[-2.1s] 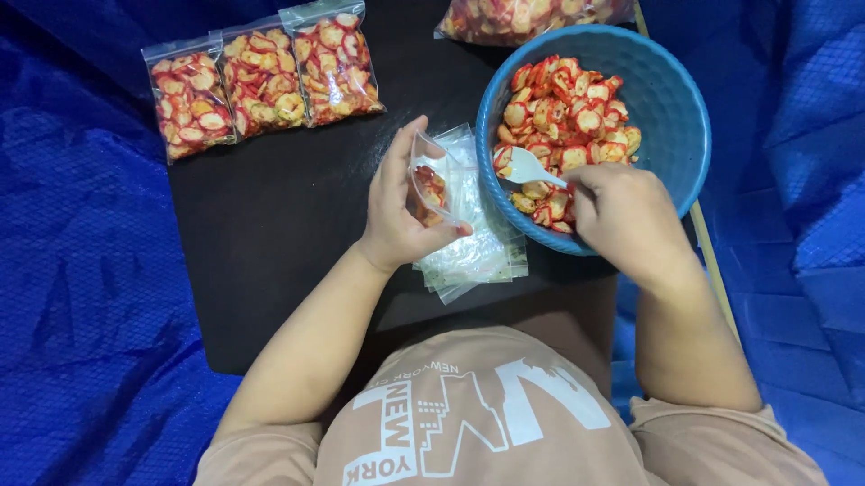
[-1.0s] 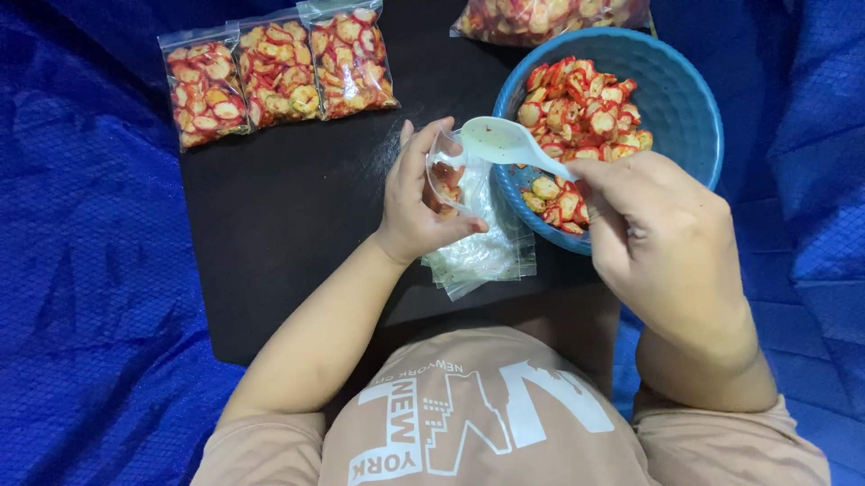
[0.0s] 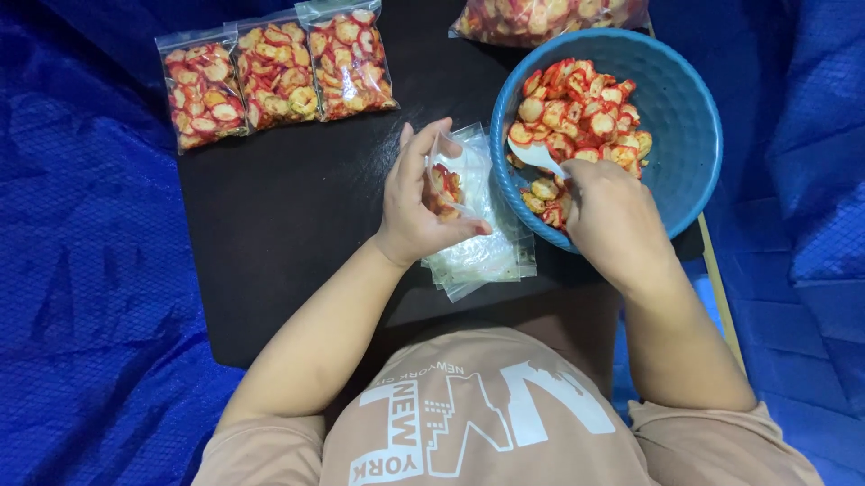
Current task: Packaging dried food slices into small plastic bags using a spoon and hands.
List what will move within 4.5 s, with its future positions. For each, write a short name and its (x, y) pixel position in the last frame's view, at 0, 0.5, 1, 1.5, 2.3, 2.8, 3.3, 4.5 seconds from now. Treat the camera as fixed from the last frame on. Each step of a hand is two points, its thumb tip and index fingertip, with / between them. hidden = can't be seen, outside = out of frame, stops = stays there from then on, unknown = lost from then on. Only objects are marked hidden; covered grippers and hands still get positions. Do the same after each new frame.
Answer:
white plastic spoon: (547, 161) (569, 165) (565, 166) (569, 176) (533, 158) (526, 148) (566, 169) (514, 149)
left hand: (495, 232)/(446, 127) (488, 224)/(446, 127) (488, 224)/(445, 128) (489, 225)/(447, 128) (489, 223)/(446, 128) (486, 221)/(446, 128) (481, 224)/(441, 126) (479, 225)/(441, 126)
right hand: (580, 190)/(563, 171) (614, 209)/(595, 176) (600, 208)/(592, 191) (614, 203)/(586, 177) (588, 193)/(559, 172) (586, 187)/(556, 166) (594, 209)/(598, 193) (588, 188)/(550, 165)

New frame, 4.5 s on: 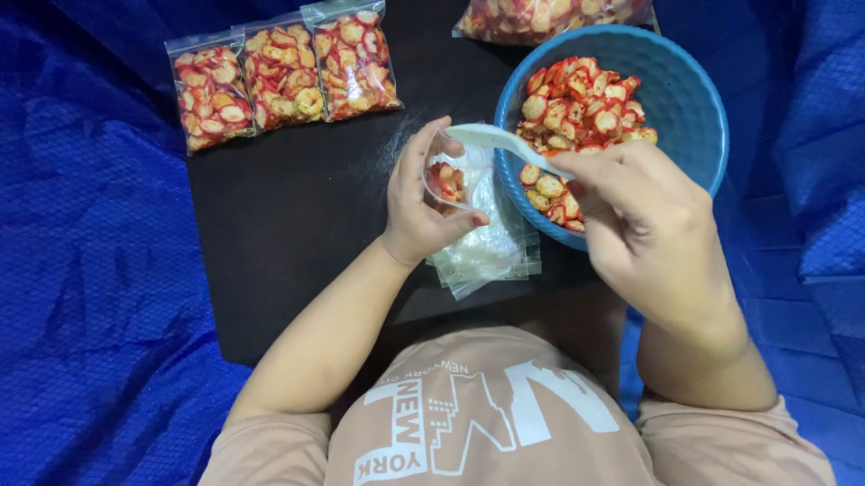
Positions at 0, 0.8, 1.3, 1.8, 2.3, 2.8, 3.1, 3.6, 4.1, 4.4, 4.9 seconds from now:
white plastic spoon: (516, 146) (575, 168) (554, 179) (500, 140) (561, 161) stops
small clear zip bag partly filled with dried slices: (449, 178) (408, 158) (406, 161) (440, 174) (410, 162) (394, 128) (418, 99) (411, 95) (380, 93) (384, 104) (382, 101)
left hand: (483, 222)/(444, 125) (394, 155)/(383, 95) (400, 173)/(374, 99) (472, 215)/(433, 128) (415, 170)/(383, 100) (328, 167)/(321, 68) (322, 122)/(316, 67) (367, 127)/(346, 68) (404, 158)/(385, 110) (405, 157)/(394, 111) (392, 140)/(379, 100)
right hand: (590, 184)/(552, 161) (602, 203)/(600, 203) (601, 205)/(580, 187) (567, 177)/(536, 152) (530, 234)/(550, 177) (394, 184)/(397, 113) (410, 161)/(420, 102) (420, 147)/(425, 92) (409, 151)/(413, 81) (406, 159)/(407, 102) (418, 129)/(410, 110)

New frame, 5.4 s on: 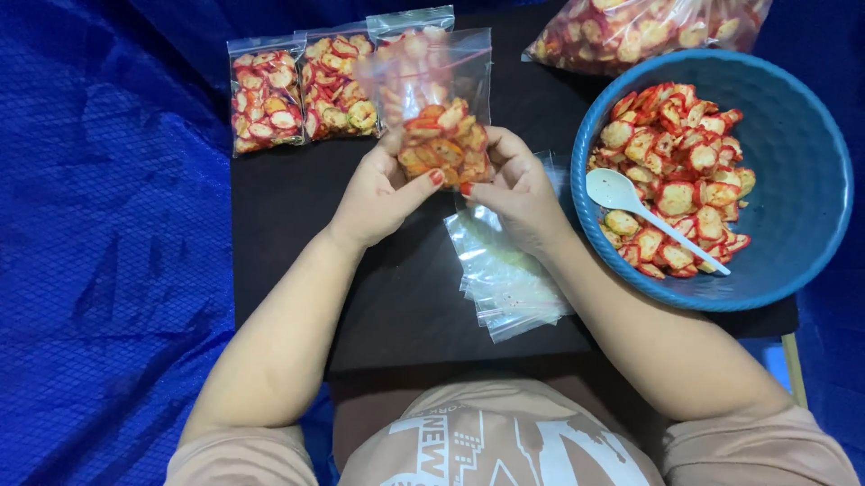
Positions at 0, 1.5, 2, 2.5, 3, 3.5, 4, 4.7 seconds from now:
small clear zip bag partly filled with dried slices: (439, 119) (446, 126) (439, 138) (445, 146) (452, 156) (445, 171) (460, 182) (457, 176)
left hand: (444, 172)/(439, 124) (443, 167)/(441, 137) (440, 166)/(438, 171) (452, 176)/(442, 143) (442, 170)/(438, 143) (437, 164)/(447, 148) (457, 228)/(452, 142) (454, 216)/(462, 156)
right hand: (458, 187)/(465, 139) (467, 169)/(468, 152) (473, 161)/(467, 155) (456, 175)/(466, 152) (461, 184)/(473, 156) (458, 183)/(458, 153) (486, 150)/(484, 146) (469, 173)/(478, 162)

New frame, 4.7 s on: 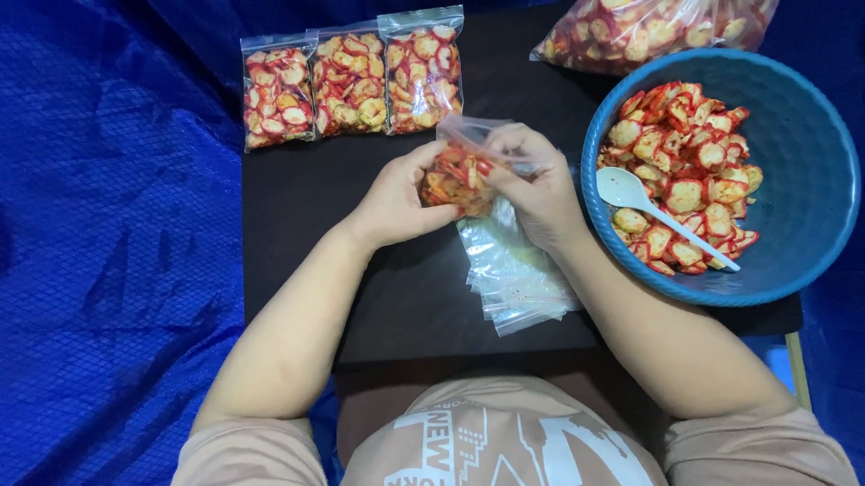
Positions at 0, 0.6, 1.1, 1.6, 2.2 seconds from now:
small clear zip bag partly filled with dried slices: (466, 171) (469, 165) (460, 156) (455, 177) (447, 144)
left hand: (463, 212)/(471, 152) (464, 191)/(468, 151) (458, 174)/(460, 147) (435, 149)/(462, 151) (457, 189)/(448, 143)
right hand: (479, 168)/(488, 158) (482, 167)/(473, 150) (467, 174)/(467, 145) (460, 188)/(463, 165) (489, 161)/(481, 136)

